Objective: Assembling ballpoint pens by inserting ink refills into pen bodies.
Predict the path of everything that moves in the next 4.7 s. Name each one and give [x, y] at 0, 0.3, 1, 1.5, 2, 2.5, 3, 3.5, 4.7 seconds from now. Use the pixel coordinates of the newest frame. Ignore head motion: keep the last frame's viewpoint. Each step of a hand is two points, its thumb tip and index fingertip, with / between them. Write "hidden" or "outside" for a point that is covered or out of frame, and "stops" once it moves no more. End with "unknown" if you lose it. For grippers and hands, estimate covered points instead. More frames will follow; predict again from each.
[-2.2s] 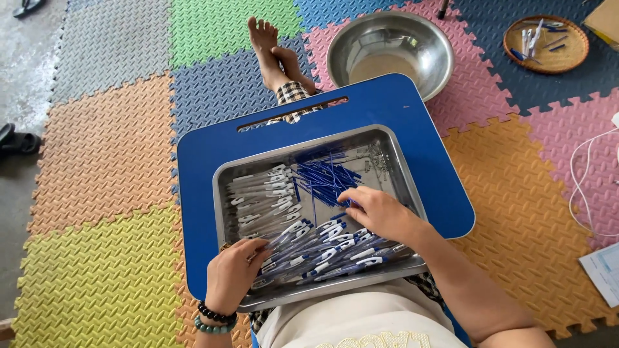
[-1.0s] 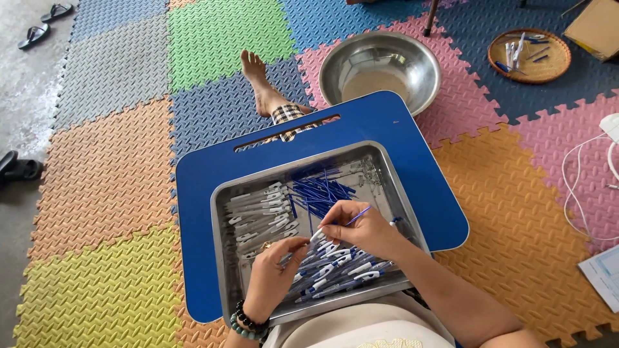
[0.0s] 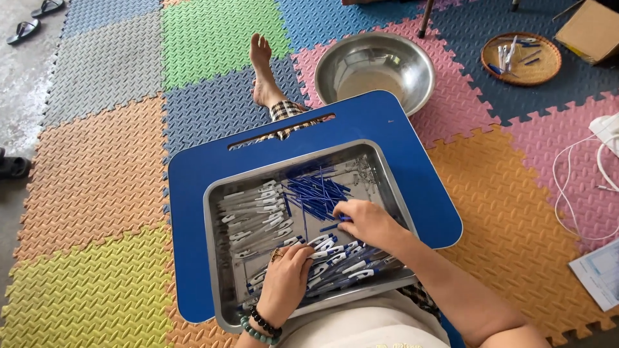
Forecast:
clear pen with white clip: hidden hidden [307, 241] [308, 243] [307, 246] [306, 245] [304, 249] [295, 262] [285, 244]
blue ink refill: [342, 217] [358, 203] [344, 194] [335, 211] [332, 194] [338, 185] [333, 190] [338, 172] hidden
left hand: [309, 263]/[314, 252] [310, 262]/[314, 252] [307, 238]/[300, 215] [306, 242]/[297, 218] [310, 245]/[304, 220] [308, 249]/[307, 224] [305, 248]/[305, 226] [298, 257]/[293, 223] [283, 233]/[300, 233]
right hand: [342, 226]/[337, 214] [343, 213]/[340, 206] [347, 182]/[334, 197] [314, 233]/[318, 224] [318, 209]/[314, 206] [316, 196]/[316, 198] [315, 205]/[312, 206] [327, 183]/[321, 184] [319, 226]/[306, 225]

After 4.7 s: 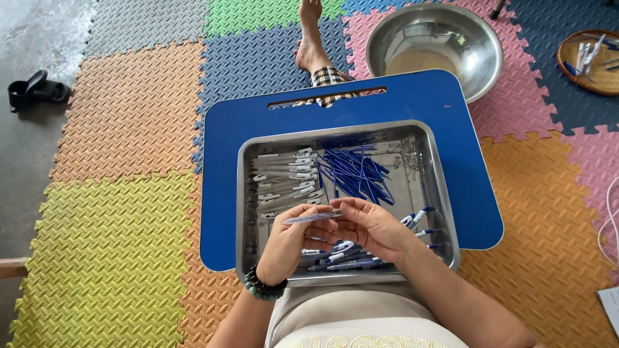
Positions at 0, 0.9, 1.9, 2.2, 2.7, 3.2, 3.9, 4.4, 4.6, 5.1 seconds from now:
clear pen with white clip: [312, 217] [322, 206] [299, 195] [326, 186] [472, 179] [464, 168] [458, 175] [370, 162] [320, 143] [302, 153]
blue ink refill: hidden hidden hidden hidden hidden hidden [383, 186] [362, 210] [353, 221] [347, 214]
left hand: [315, 206]/[330, 209] [324, 207]/[323, 204] [302, 195]/[304, 189] [326, 197]/[331, 185] [346, 201]/[349, 184] [330, 200]/[332, 181] [329, 197]/[331, 178] [359, 194]/[358, 172] [334, 177]/[338, 160] [323, 174]/[330, 162]
right hand: [349, 205]/[335, 202] [353, 194]/[331, 194] [355, 198]/[335, 191] [346, 204]/[344, 174] [500, 168]/[497, 159] [481, 169]/[486, 165] [477, 173]/[481, 170] [385, 154]/[383, 147] [349, 189]/[335, 184] [344, 209]/[341, 176]

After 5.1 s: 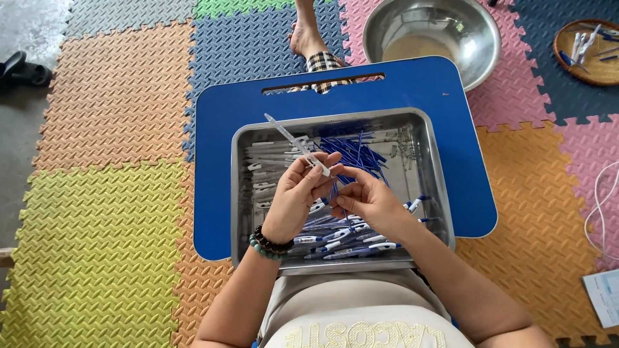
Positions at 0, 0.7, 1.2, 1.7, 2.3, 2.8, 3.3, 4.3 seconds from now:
clear pen with white clip: hidden hidden hidden hidden [313, 195] [337, 208] [336, 207] [336, 214]
blue ink refill: [341, 206] [346, 184] [373, 175] [401, 166] [385, 173] [372, 179] [372, 189] hidden
left hand: [318, 165]/[325, 153] [316, 171]/[323, 160] [256, 184]/[264, 170] [305, 207]/[302, 204] [313, 196]/[318, 180] [335, 204]/[334, 180] [332, 204]/[332, 179] [335, 207]/[336, 187]
right hand: [339, 201]/[335, 168] [330, 192]/[335, 188] [413, 143]/[402, 122] [388, 165]/[384, 150] [359, 178]/[358, 181] [344, 193]/[347, 187] [341, 198]/[346, 192] [353, 168]/[352, 153]

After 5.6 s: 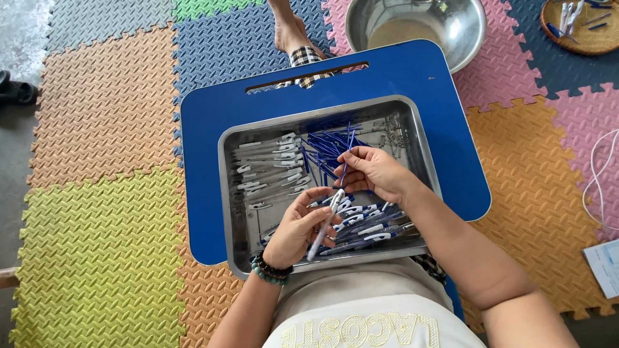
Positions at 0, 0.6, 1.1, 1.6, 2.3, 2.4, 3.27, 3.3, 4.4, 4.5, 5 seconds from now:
clear pen with white clip: [325, 225] [301, 198] [274, 165] hidden hidden hidden hidden hidden hidden hidden hidden
clear pen with white clip: hidden hidden hidden hidden [322, 203] [322, 202] [326, 198] [326, 198] [330, 220] [330, 222] [324, 225]
blue ink refill: [346, 162] [342, 188] [392, 105] [383, 113] [362, 173] [361, 179] [359, 201] [358, 203] hidden hidden hidden
left hand: [326, 209]/[329, 189] [302, 188]/[316, 187] [259, 172]/[253, 163] [305, 213]/[305, 205] [320, 196]/[317, 169] [321, 196]/[317, 168] [327, 199]/[315, 168] [327, 200]/[315, 168] [333, 216]/[335, 190] [332, 216]/[336, 191] [324, 215]/[325, 179]
right hand: [346, 151]/[343, 159] [333, 177]/[329, 180] [391, 115]/[388, 112] [379, 124]/[378, 138] [335, 182]/[338, 177] [333, 186]/[337, 181] [327, 195]/[332, 195] [326, 195]/[331, 195] [345, 169]/[340, 171] [348, 172]/[344, 171] [355, 152]/[357, 141]

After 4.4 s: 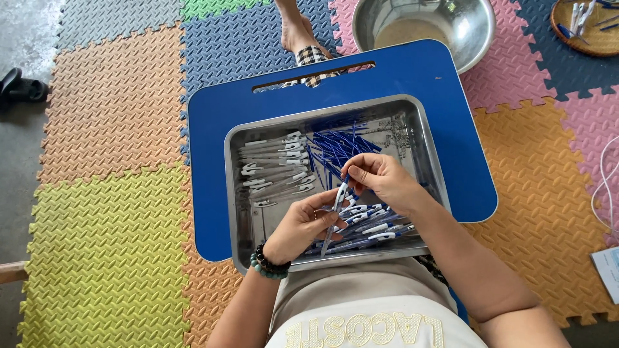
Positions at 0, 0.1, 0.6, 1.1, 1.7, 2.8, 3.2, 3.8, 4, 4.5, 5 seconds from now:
clear pen with white clip: [333, 218] [333, 221] [327, 223] [317, 221] [301, 220] [263, 190] stops
clear pen with white clip: hidden hidden hidden hidden hidden [319, 208] [320, 206] [337, 205] [337, 204] [340, 205] [334, 204]
blue ink refill: hidden hidden hidden hidden [349, 174] [416, 127] [421, 126] [371, 178] [370, 182] [371, 192] [366, 157]
left hand: [336, 215]/[339, 189] [335, 215]/[339, 190] [327, 213]/[329, 178] [318, 197]/[329, 190] [309, 195]/[321, 192] [323, 210]/[321, 201] [326, 206]/[326, 200] [336, 202]/[332, 181] [337, 201]/[331, 179] [339, 205]/[331, 181] [334, 200]/[330, 180]
right hand: [349, 167]/[344, 170] [352, 170]/[347, 170] [359, 151]/[361, 140] [341, 183]/[332, 187] [357, 165]/[344, 167] [411, 125]/[402, 124] [416, 125]/[408, 128] [344, 189]/[348, 183] [343, 192]/[351, 186] [342, 197]/[348, 194] [350, 178]/[363, 150]

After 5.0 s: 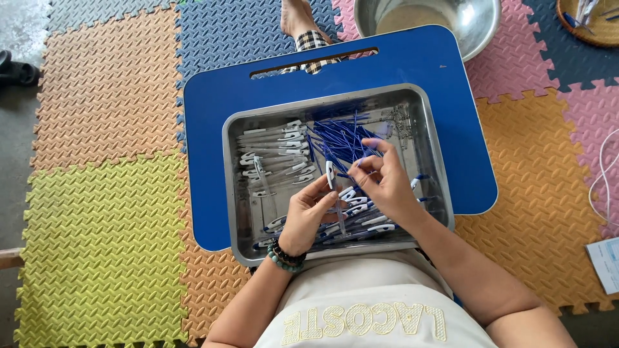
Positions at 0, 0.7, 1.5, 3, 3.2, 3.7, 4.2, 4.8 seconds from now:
clear pen with white clip: [336, 197] [348, 219] [344, 219] hidden hidden hidden hidden hidden
clear pen with white clip: hidden hidden hidden hidden hidden [331, 200] [326, 186] [341, 197]
blue ink refill: hidden hidden [356, 160] [416, 115] [424, 113] [419, 121] [395, 148] [371, 164]
left hand: [335, 194]/[331, 173] [348, 218]/[351, 193] [344, 210]/[347, 191] [287, 191]/[288, 173] [305, 197]/[305, 189] [338, 209]/[339, 199] [330, 183]/[321, 162] [341, 197]/[337, 169]
right hand: [353, 171]/[366, 143] [369, 152]/[362, 153] [355, 168]/[351, 172] [411, 119]/[407, 120] [418, 117]/[415, 115] [402, 125]/[406, 123] [361, 155]/[370, 153] [344, 179]/[348, 173]

